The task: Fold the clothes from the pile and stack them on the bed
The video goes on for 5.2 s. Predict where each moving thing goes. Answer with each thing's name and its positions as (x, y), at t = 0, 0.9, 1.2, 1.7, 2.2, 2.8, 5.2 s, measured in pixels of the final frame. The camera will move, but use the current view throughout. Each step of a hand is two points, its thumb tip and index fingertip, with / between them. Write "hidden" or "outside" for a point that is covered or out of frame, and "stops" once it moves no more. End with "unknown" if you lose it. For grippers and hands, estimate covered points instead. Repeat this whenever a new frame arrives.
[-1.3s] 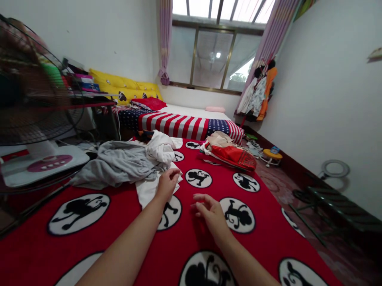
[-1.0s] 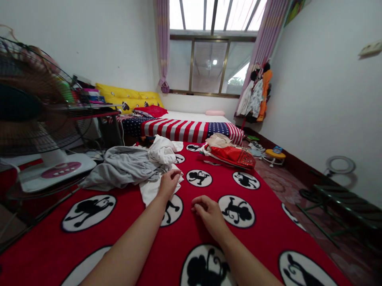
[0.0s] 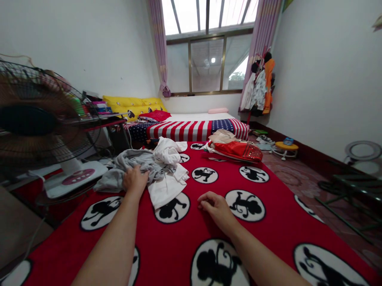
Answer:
gray long-sleeved shirt: (136, 165) (203, 177) (200, 177) (209, 195) (231, 220) (213, 213) outside
left hand: (149, 170)/(140, 165) (194, 180)/(193, 167) (196, 189)/(194, 179) (195, 191)/(196, 190) (203, 200)/(201, 193) (188, 189)/(187, 182) (110, 201)/(94, 196)
right hand: (203, 203)/(198, 202) (234, 178)/(236, 177) (226, 180)/(227, 177) (239, 185)/(238, 185) (272, 181)/(286, 174) (226, 197)/(225, 197) unknown

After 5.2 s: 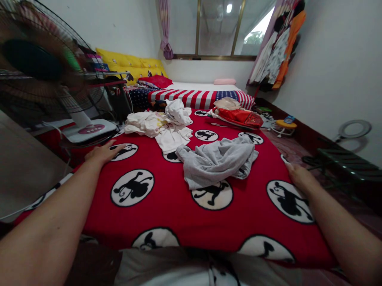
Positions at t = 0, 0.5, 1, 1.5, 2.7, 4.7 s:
gray long-sleeved shirt: (218, 160) (218, 160) (223, 181) (211, 160) (202, 159) (235, 139)

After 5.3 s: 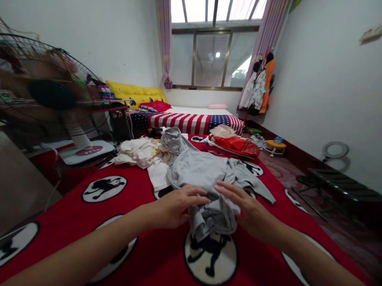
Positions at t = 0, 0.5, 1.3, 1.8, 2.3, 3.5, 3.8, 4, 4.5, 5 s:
gray long-sleeved shirt: (206, 179) (217, 217) (211, 218) (208, 217) (204, 210) (199, 224) (199, 219) (197, 218) (198, 204) (200, 209)
white garment: (160, 173) (160, 173) (160, 173) (160, 173) (160, 173) (160, 173) (160, 173) (178, 148) (180, 138) (179, 138)
left hand: (188, 215)/(212, 204) (153, 256)/(152, 252) (163, 205)/(171, 209) (127, 231)/(133, 228) (181, 157)/(182, 142) (176, 197)/(167, 200) (156, 173)/(164, 166) (164, 172)/(168, 167) (175, 147)/(176, 148) (179, 154)/(178, 147)
right hand: (240, 211)/(215, 190) (281, 214)/(280, 215) (254, 206)/(248, 193) (278, 212)/(279, 215) (236, 173)/(237, 170) (213, 188)/(209, 180) (213, 187)/(209, 185) (213, 188)/(209, 187) stops

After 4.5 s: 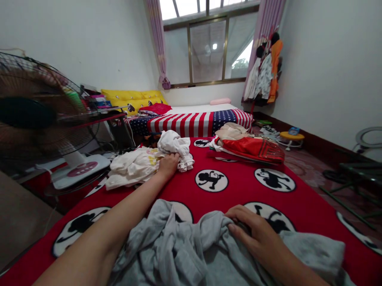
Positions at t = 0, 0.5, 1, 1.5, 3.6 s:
gray long-sleeved shirt: (209, 254) (213, 262) outside outside (227, 238)
white garment: (176, 153) (176, 150) (165, 155) stops
left hand: (175, 159)/(177, 158) (180, 167)/(179, 158) outside/(200, 224) (165, 189)/(162, 197) (188, 158)/(187, 149)
right hand: (229, 225)/(224, 225) (229, 224)/(223, 223) (282, 223)/(275, 217) (278, 211)/(285, 216) (286, 161)/(284, 157)

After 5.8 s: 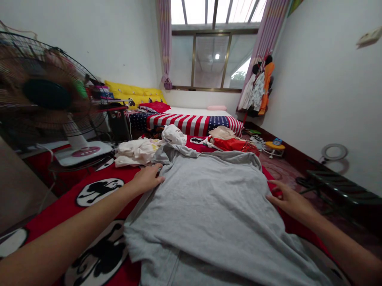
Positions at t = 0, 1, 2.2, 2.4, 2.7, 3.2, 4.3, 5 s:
gray long-sleeved shirt: (212, 214) (220, 219) (220, 223) (216, 223) (212, 215) (208, 205) (217, 206) (218, 206)
left hand: (163, 178)/(163, 167) (198, 179)/(198, 169) unknown

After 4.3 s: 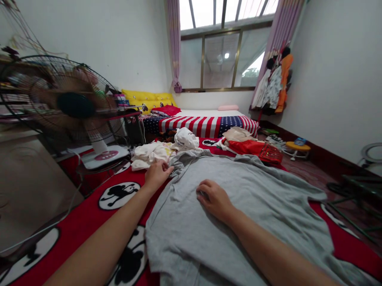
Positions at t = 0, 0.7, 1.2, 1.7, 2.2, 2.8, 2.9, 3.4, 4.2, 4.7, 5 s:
gray long-sleeved shirt: (236, 214) (237, 215) (236, 217) (239, 218) (234, 221) (226, 218) (226, 218) (211, 220) (242, 220) (249, 216) (249, 213)
left hand: (173, 168)/(168, 167) (171, 169)/(169, 171) (166, 157)/(165, 160) (199, 172)/(197, 165) (163, 214)/(151, 216) (153, 238)/(155, 221) (153, 237)/(153, 225) (164, 216)/(155, 223) (232, 191)/(233, 182) (226, 195)/(224, 181) (227, 195)/(224, 181)
right hand: (200, 196)/(196, 193) (204, 195)/(199, 195) (204, 195)/(199, 195) (210, 181)/(212, 174) (205, 189)/(201, 185) (187, 167)/(193, 161) (188, 168)/(192, 162) (197, 139)/(199, 137) (228, 162)/(230, 163) (253, 164)/(251, 162) (237, 163)/(238, 161)

